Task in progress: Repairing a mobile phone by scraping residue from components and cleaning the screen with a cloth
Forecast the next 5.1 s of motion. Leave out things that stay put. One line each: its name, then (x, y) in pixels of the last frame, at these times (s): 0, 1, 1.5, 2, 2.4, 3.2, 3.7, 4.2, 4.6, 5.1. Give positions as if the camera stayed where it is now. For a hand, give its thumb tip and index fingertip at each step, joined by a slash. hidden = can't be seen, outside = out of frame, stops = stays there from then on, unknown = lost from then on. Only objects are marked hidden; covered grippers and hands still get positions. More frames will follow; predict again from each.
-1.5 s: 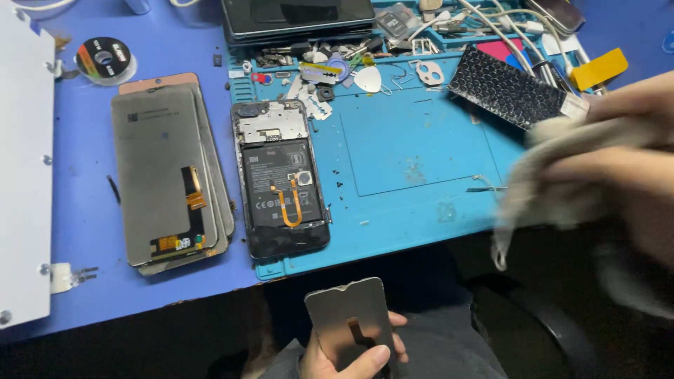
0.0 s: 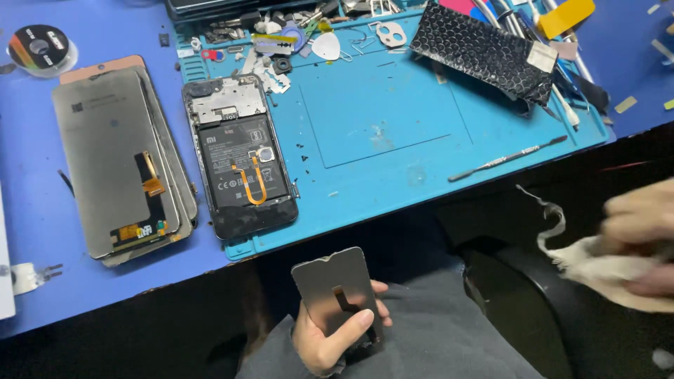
cracked phone screen: (337, 303) (339, 293) (334, 301) (332, 293) (336, 287) (328, 291) (325, 291) (326, 288) (337, 283) (338, 287)
beige cleaning cloth: (611, 272) (347, 149) (492, 254) (600, 63) (503, 129) (595, 103) (514, 74) (453, 86) (457, 105) (427, 134)
metal spudger: (508, 159) (508, 159) (508, 159) (508, 159) (482, 165) (531, 133) hidden hidden hidden hidden
black bubble wrap pouch: (483, 55) (483, 55) (483, 55) (483, 55) (483, 55) (483, 55) (489, 32) stops
left hand: (371, 309)/(381, 292) (370, 305)/(383, 291) (369, 303)/(374, 286) (367, 295)/(373, 280) (369, 289)/(375, 279) (360, 298)/(366, 286) (359, 296)/(363, 285) (362, 293)/(368, 281) (369, 290)/(375, 278) (373, 293)/(376, 277)
right hand: (600, 266)/(596, 246) (362, 191)/(363, 171) (484, 208)/(500, 188) (592, 54)/(569, 72) (514, 122)/(505, 125) (556, 110)/(533, 101) (515, 74)/(544, 64) (477, 89)/(477, 69) (496, 107)/(444, 88) (590, 174)/(553, 145)

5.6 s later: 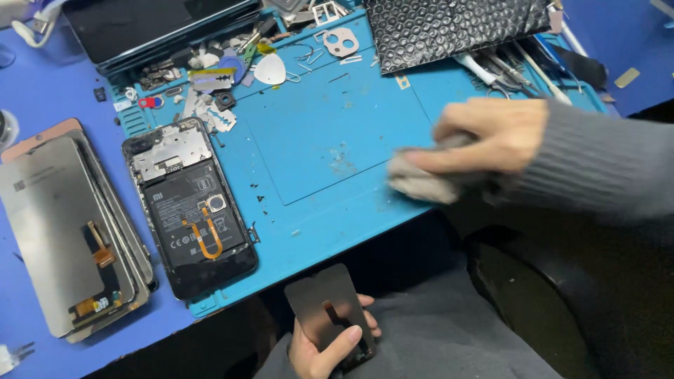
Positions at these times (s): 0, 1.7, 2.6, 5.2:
cracked phone screen: (330, 317) (317, 150) (380, 110) (377, 182)
beige cleaning cloth: (427, 177) outside stops
left hand: (361, 321)/(368, 301) (359, 122)/(352, 80) (378, 151)/(336, 99) (423, 271)/(427, 281)
right hand: (420, 157)/(450, 165) (536, 156)/(531, 121) (431, 146)/(411, 84) (561, 86)/(555, 91)

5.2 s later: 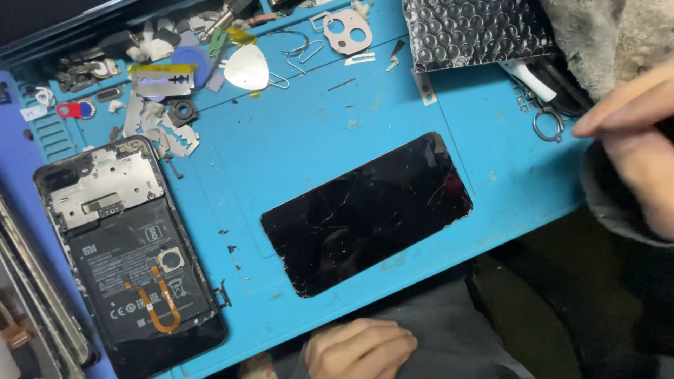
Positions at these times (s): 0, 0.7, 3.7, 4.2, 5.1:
cracked phone screen: (366, 216) (371, 213) (370, 232) stops
beige cleaning cloth: (616, 47) (616, 47) outside outside outside
left hand: (415, 343)/(418, 346) (402, 253)/(362, 179) outside outside outside
right hand: (615, 118)/(606, 125) (588, 127)/(587, 112) unknown

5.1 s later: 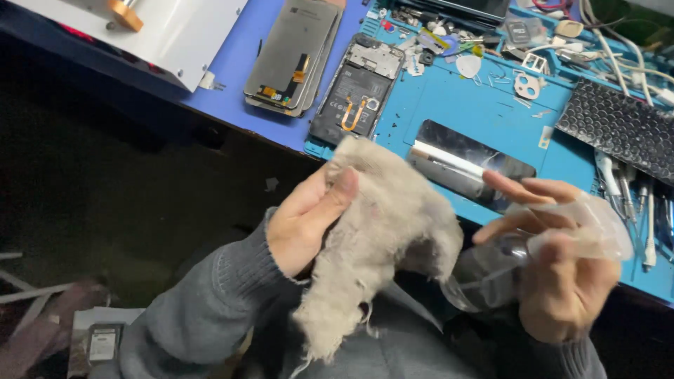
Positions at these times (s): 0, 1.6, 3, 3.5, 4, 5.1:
beige cleaning cloth: (369, 232) (199, 199) hidden hidden (469, 192) (575, 267)
clear spray bottle: (516, 263) (322, 264) outside outside outside hidden
left hand: (347, 174)/(378, 160) (204, 237)/(222, 263) unknown
right hand: (574, 244)/(526, 197) (251, 261)/(277, 267) outside (403, 171)/(373, 116) (471, 233)/(462, 222) (534, 323)/(563, 277)

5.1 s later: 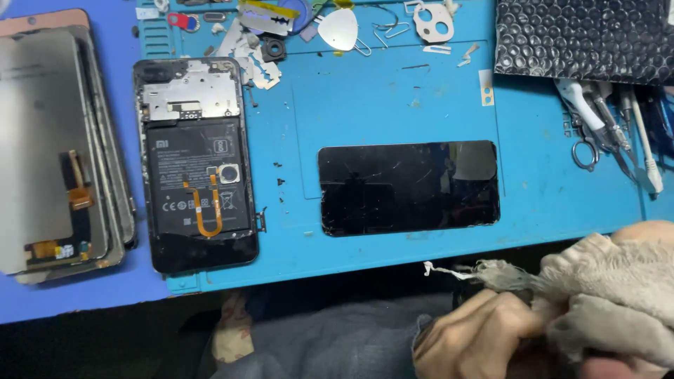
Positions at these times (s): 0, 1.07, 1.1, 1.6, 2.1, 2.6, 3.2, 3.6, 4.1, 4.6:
beige cleaning cloth: (606, 295) (506, 245) (506, 246) (491, 179) (510, 195) (599, 196) (516, 169) (536, 166) (525, 164) (518, 158)
left hand: (572, 328)/(564, 324) (447, 235)/(420, 174) (448, 234)/(422, 174) (450, 224)/(427, 174) (444, 234)/(431, 170) (439, 210)/(432, 183) (481, 232)/(479, 214) (486, 218)/(478, 210) stops
right hand: (568, 353)/(576, 271) (521, 276)/(486, 224) (519, 266)/(485, 218) (512, 221)/(480, 173) (515, 218)/(483, 185) (551, 237)/(551, 193) (527, 183)/(498, 170) (519, 175)/(490, 161) (520, 177)/(474, 167) (513, 172)/(479, 164)

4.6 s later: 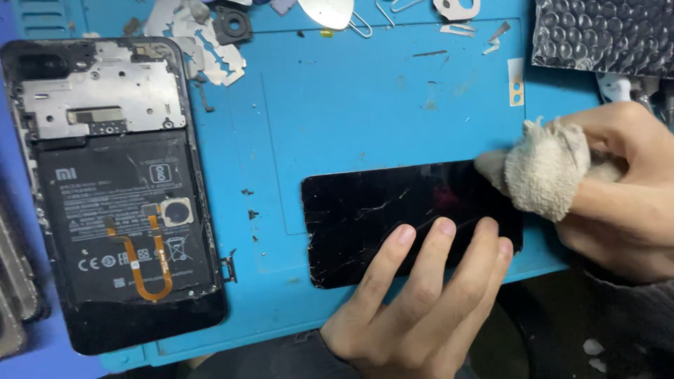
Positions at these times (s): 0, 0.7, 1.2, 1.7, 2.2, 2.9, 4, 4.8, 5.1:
beige cleaning cloth: (542, 168) (551, 185) (543, 203) (539, 179) (521, 180) (520, 163) (505, 204) (523, 195) (513, 187)
left hand: (511, 259)/(502, 243) (508, 272)/(509, 244) (506, 298)/(505, 256) (488, 333)/(486, 291) (489, 331)/(488, 291) (486, 322)/(482, 290) (473, 336)/(485, 291) (465, 333)/(478, 293) (464, 329)/(478, 291)
right hand: (533, 184)/(491, 174) (546, 201)/(497, 179) (545, 205)/(482, 191) (533, 197)/(487, 177) (534, 203)/(481, 187) (543, 196)/(493, 175) (574, 204)/(482, 199) (557, 202)/(470, 189) (548, 211)/(463, 184)

